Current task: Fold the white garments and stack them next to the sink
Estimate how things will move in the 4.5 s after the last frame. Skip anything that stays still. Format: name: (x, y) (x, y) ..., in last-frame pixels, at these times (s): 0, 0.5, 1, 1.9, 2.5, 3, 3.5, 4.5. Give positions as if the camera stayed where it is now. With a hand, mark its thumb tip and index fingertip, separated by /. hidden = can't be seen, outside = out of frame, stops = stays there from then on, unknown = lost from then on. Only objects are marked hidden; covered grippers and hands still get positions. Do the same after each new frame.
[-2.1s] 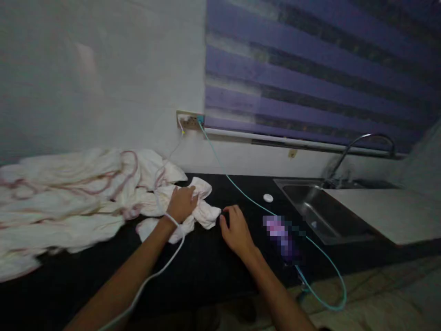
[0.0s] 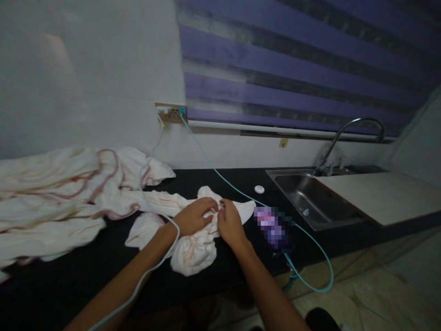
white pants: (187, 219) (186, 218) (172, 205) (169, 212) (169, 211) (171, 211) (171, 211) (175, 211)
left hand: (212, 217)/(218, 214) (208, 263)/(214, 261) (152, 221)/(163, 219) (216, 225)/(212, 219) (208, 230)/(218, 220) (208, 234)/(222, 225) (213, 234)/(225, 227) (234, 207)/(233, 204)
right hand: (222, 212)/(218, 201) (214, 216)/(221, 207) (213, 222)/(218, 213) (234, 231)/(238, 227) (218, 222)/(224, 218) (220, 230)/(231, 217) (232, 229)/(238, 225) (226, 232)/(226, 224)

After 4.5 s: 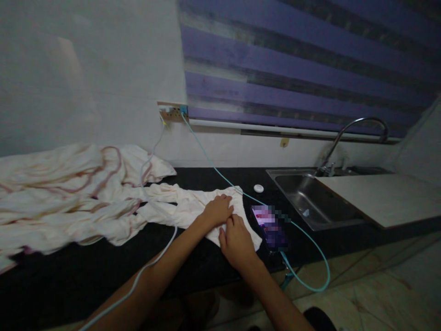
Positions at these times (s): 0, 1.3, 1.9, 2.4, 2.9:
white pants: (174, 207) (178, 208) (181, 206) (184, 205) (182, 203)
left hand: (232, 205)/(232, 203) (241, 205)/(237, 197) (246, 197)/(241, 191) (248, 195)/(245, 188) (219, 216)/(219, 205)
right hand: (223, 229)/(224, 221) (227, 227)/(231, 222) (228, 231)/(230, 221) (227, 235)/(230, 222) (229, 239)/(232, 224)

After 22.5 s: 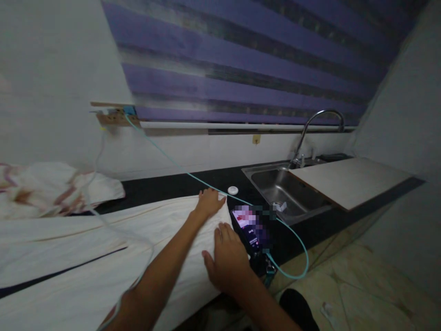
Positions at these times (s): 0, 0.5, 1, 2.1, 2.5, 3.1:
white pants: (131, 253) (127, 254) (111, 270) (99, 289) (95, 289) (96, 286)
left hand: (225, 197)/(221, 191) (230, 200)/(227, 202) (229, 223)/(225, 225) (231, 275)/(238, 268) (225, 279)/(232, 264) (205, 281)/(215, 263)
right hand: (205, 251)/(216, 228) (199, 259)/(216, 230) (205, 288)/(208, 260) (242, 288)/(232, 275) (232, 238)/(236, 222) (195, 243)/(192, 242)

